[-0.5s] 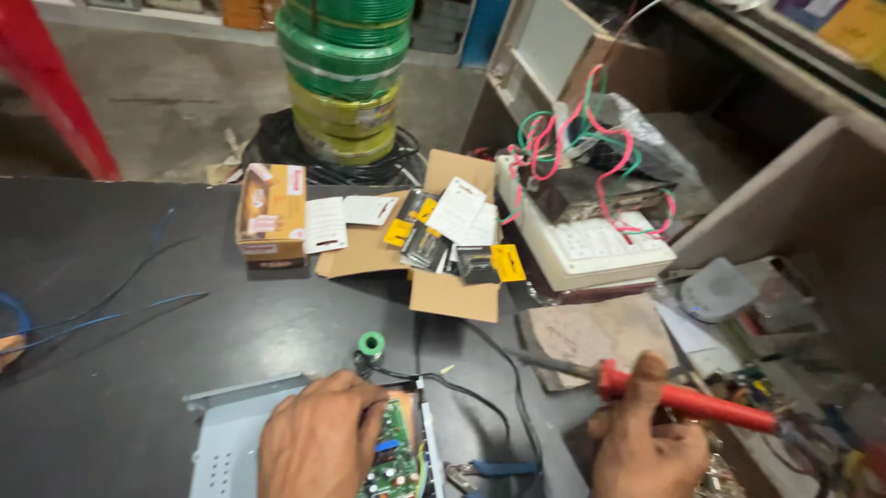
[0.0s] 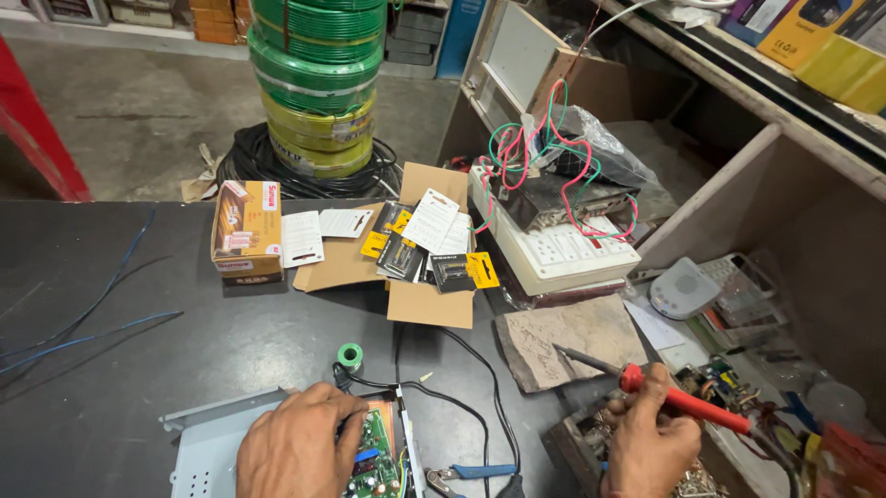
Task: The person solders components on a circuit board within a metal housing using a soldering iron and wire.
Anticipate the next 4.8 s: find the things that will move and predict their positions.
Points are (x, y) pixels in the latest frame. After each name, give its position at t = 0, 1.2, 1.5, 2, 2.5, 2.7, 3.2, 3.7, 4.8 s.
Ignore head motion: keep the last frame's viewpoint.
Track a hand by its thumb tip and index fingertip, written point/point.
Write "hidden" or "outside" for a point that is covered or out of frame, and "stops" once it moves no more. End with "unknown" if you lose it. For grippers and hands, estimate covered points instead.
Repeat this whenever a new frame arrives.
red-handled soldering iron: (651, 389) (637, 379) (648, 375) (538, 389) (487, 408) (474, 410) (463, 411) stops
left hand: (361, 424)/(361, 403) (354, 441)/(357, 422) (348, 463)/(353, 443) (351, 464)/(350, 445) (352, 460)/(350, 449) (350, 464)/(347, 456) (343, 468)/(345, 459) (342, 468)/(342, 459) (341, 475)/(342, 465)
right hand: (657, 366)/(631, 385) (650, 367)/(628, 384) (664, 366)/(632, 387) (553, 369)/(531, 395) (477, 397)/(479, 410) (465, 399)/(471, 406) (449, 397)/(457, 405) (447, 397)/(454, 405) (443, 392)/(451, 405)

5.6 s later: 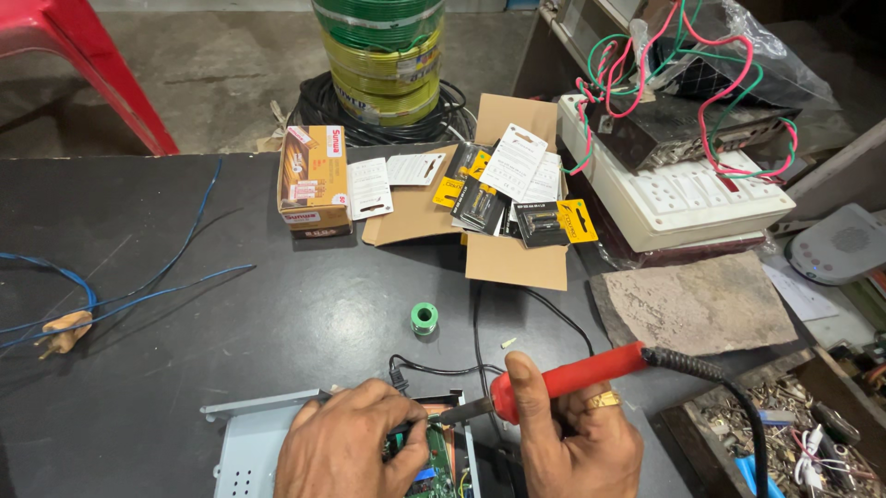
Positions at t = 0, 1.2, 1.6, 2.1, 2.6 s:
red-handled soldering iron: (539, 387) (611, 363) (611, 364) (616, 365) (619, 364)
left hand: (415, 440)/(411, 430) (410, 402)/(407, 391) (417, 398)/(414, 398) (409, 390)/(404, 384) (408, 393)/(408, 375)
right hand: (521, 368)/(534, 392) (610, 336)/(597, 359) (610, 340)/(597, 367) (618, 338)/(599, 370) (624, 335)/(607, 365)

